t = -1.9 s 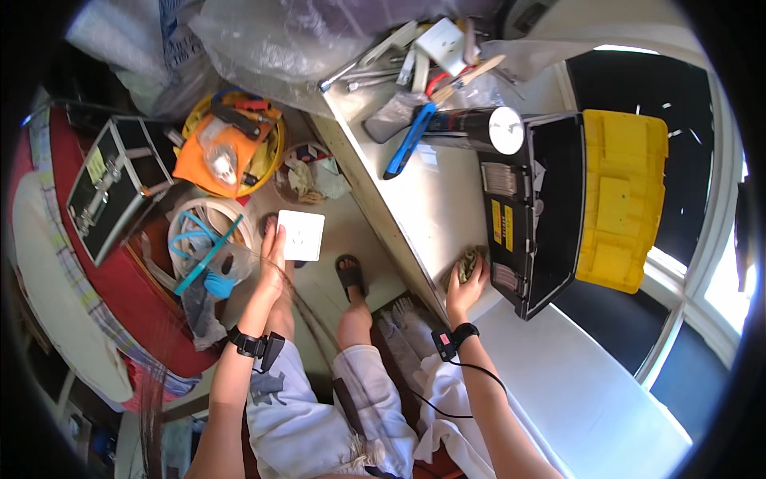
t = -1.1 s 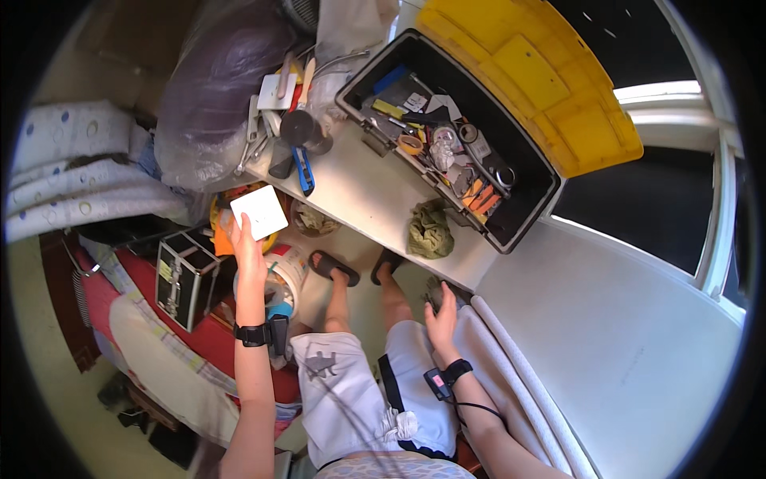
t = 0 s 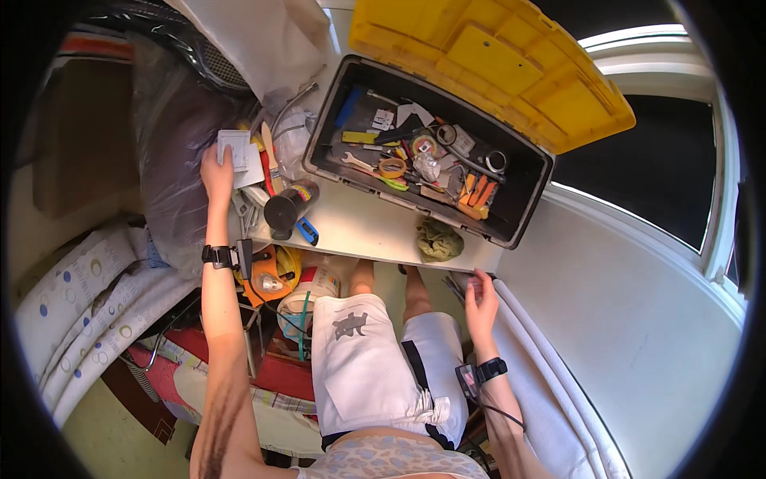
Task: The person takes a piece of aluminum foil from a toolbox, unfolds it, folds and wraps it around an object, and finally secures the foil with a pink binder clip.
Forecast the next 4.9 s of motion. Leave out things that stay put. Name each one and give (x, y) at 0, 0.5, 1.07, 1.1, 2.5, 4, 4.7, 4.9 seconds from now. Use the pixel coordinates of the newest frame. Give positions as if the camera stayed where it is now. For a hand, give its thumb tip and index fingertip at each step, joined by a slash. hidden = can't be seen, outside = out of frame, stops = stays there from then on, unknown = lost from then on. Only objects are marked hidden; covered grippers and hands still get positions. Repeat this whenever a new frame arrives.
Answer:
left hand: (226, 146)/(219, 143) (210, 147)/(194, 140) (535, 461)/(533, 426) (536, 466)/(536, 428) outside/(538, 452) outside/(495, 441) outside/(523, 426) outside/(529, 420)
right hand: (471, 287)/(478, 271) (489, 278)/(496, 267) (510, 264)/(517, 254) (511, 265)/(518, 256) (510, 268)/(518, 256) (488, 256)/(497, 242) (494, 254)/(503, 240) (497, 255)/(506, 241)

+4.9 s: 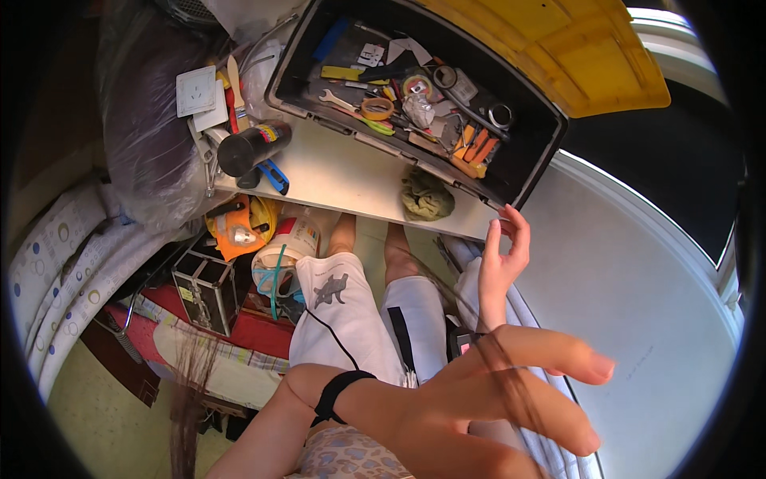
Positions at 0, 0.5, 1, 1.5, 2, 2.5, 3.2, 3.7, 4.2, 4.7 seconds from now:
crinkled strip of aluminum foil: (419, 110) (419, 110) (419, 110) (419, 110) (419, 110) (426, 110) (449, 111) (468, 159) (471, 190) (477, 192)
left hand: outside/(521, 475) (513, 400)/(491, 333) (507, 328)/(505, 300) (334, 249)/(332, 242) (355, 270)/(350, 252) (325, 267)/(317, 249) (324, 259)/(318, 241) (353, 237)/(350, 222) (454, 226)/(458, 203) (461, 221)/(467, 207)
right hand: (495, 222)/(507, 207) (499, 227)/(512, 214) (504, 233)/(516, 220) (506, 222)/(525, 203) (450, 143)/(459, 130) (429, 110)/(439, 99) (456, 118)/(466, 115) (478, 173)/(478, 162) (479, 199)/(479, 193) (496, 197)/(486, 206)

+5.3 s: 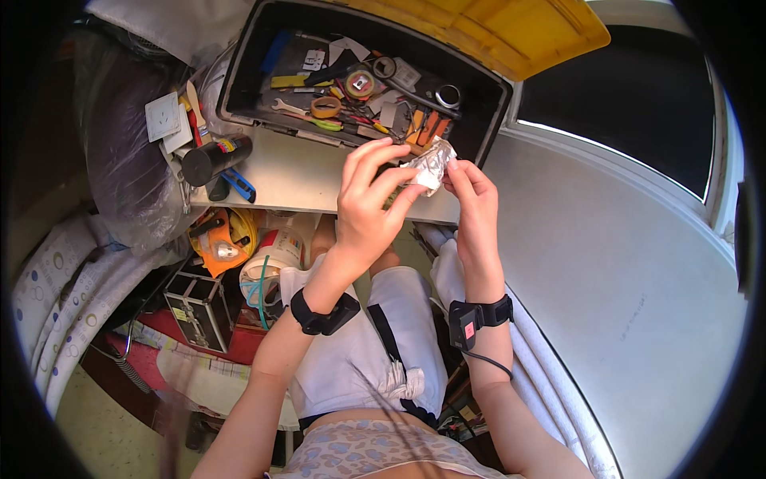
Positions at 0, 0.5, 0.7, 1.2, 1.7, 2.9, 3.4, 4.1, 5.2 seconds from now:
crinkled strip of aluminum foil: (432, 165) (409, 151) (416, 148) (412, 143) (414, 149) (441, 182) (490, 296) (527, 358) (581, 403)
left hand: (417, 185)/(411, 173) (389, 157)/(390, 154) (392, 157)/(394, 155) (370, 147)/(381, 141) (364, 148)/(374, 149) (389, 196)/(383, 184) (469, 307)/(486, 271) (483, 372)/(492, 377) (565, 398)/(546, 392)
right hand: (449, 164)/(438, 169) (426, 176)/(436, 157) (408, 177)/(427, 154) (432, 175)/(451, 155) (454, 167)/(467, 163) (505, 184)/(516, 191) (518, 306)/(538, 325) (517, 370)/(538, 338) (636, 389)/(655, 368)

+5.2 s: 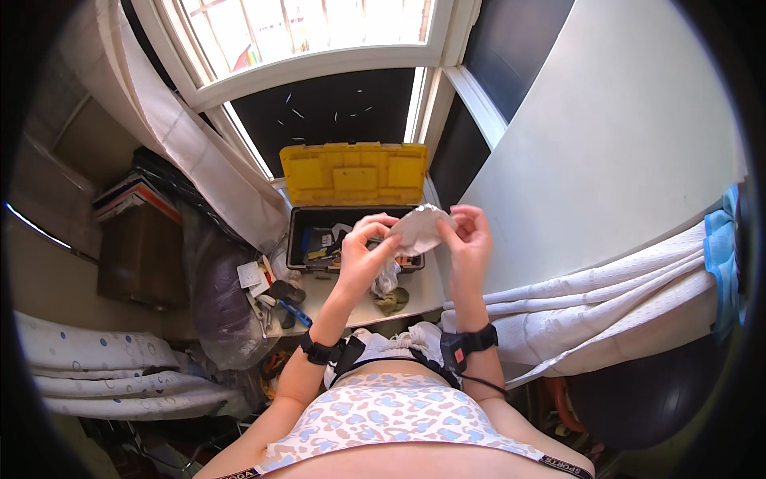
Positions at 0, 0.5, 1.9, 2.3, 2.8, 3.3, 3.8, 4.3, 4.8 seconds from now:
crinkled strip of aluminum foil: (409, 237) (388, 209) (352, 225) (354, 229) (357, 229) (356, 222) (367, 229) (362, 231) (335, 233)
left hand: (397, 237)/(391, 241) (376, 214)/(374, 216) (337, 221)/(338, 223) (333, 224)/(331, 223) (329, 221)/(328, 222) (365, 221)/(369, 234) (363, 236)/(363, 242) (357, 242)/(360, 242) (341, 243)/(343, 248)
right hand: (438, 220)/(452, 211) (383, 226)/(390, 226) (380, 255)/(384, 246) (387, 244)/(391, 243) (392, 235)/(396, 235) (388, 222)/(394, 225) (385, 222)/(390, 224) (379, 229)/(382, 235) (381, 242)/(384, 245)

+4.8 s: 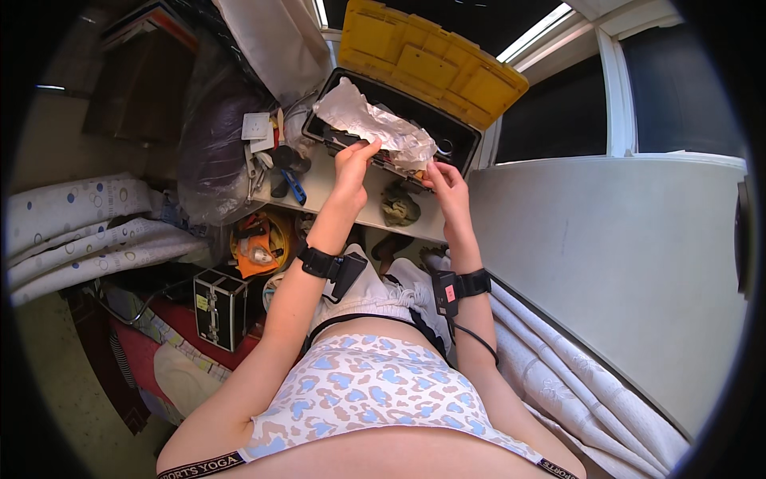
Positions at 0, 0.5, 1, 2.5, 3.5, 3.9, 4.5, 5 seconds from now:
crinkled strip of aluminum foil: (378, 125) (371, 131) (366, 137) (340, 134) (310, 209) (311, 211) (385, 187) (339, 104)
left hand: (380, 140)/(380, 146) (365, 145)/(362, 146) (316, 137)/(312, 138) (260, 132)/(259, 130) (197, 151)/(201, 147) (199, 149)/(201, 144) (358, 116)/(368, 107) (360, 64)/(370, 55)
right hand: (429, 163)/(429, 165) (435, 164)/(433, 175) (479, 177)/(480, 192) (502, 170)/(505, 176) (462, 260)/(467, 264) (462, 272)/(467, 282) (447, 276)/(452, 271) (439, 168)/(442, 165)

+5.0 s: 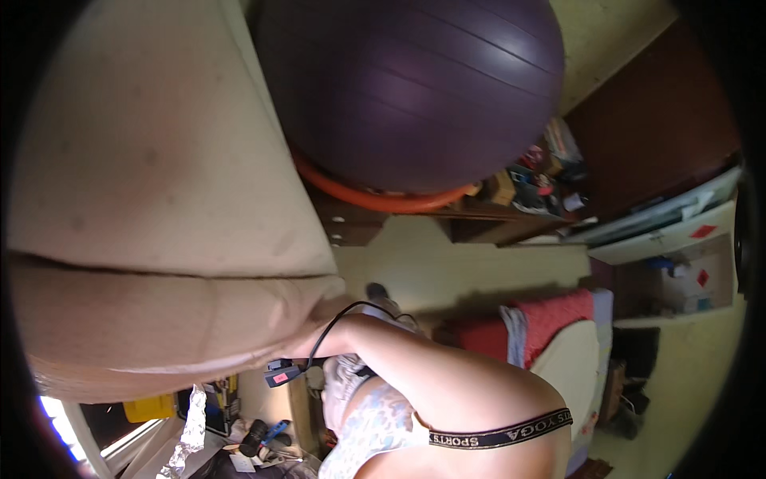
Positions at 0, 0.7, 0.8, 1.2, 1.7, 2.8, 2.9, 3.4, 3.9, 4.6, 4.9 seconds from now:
crinkled strip of aluminum foil: (189, 437) (197, 478) outside (204, 476) (387, 361) (560, 221) (559, 219) (531, 212) (449, 365) (351, 475) outside
left hand: (157, 430)/(150, 423) outside outside (196, 462)/(185, 459) (362, 346)/(357, 336) (544, 222)/(547, 218) (543, 221)/(544, 217) (541, 246)/(522, 237) (453, 375)/(451, 382) (378, 464)/(380, 469) (393, 472)/(397, 476)
right hand: (194, 371)/(189, 371) (190, 360)/(184, 352) (200, 367)/(193, 355) (259, 391)/(247, 380) (422, 343)/(395, 318) (573, 213)/(568, 219) (572, 209)/(568, 215) (532, 175)/(520, 175) (444, 354)/(429, 353) (314, 470)/(309, 468) (229, 440)/(227, 436)

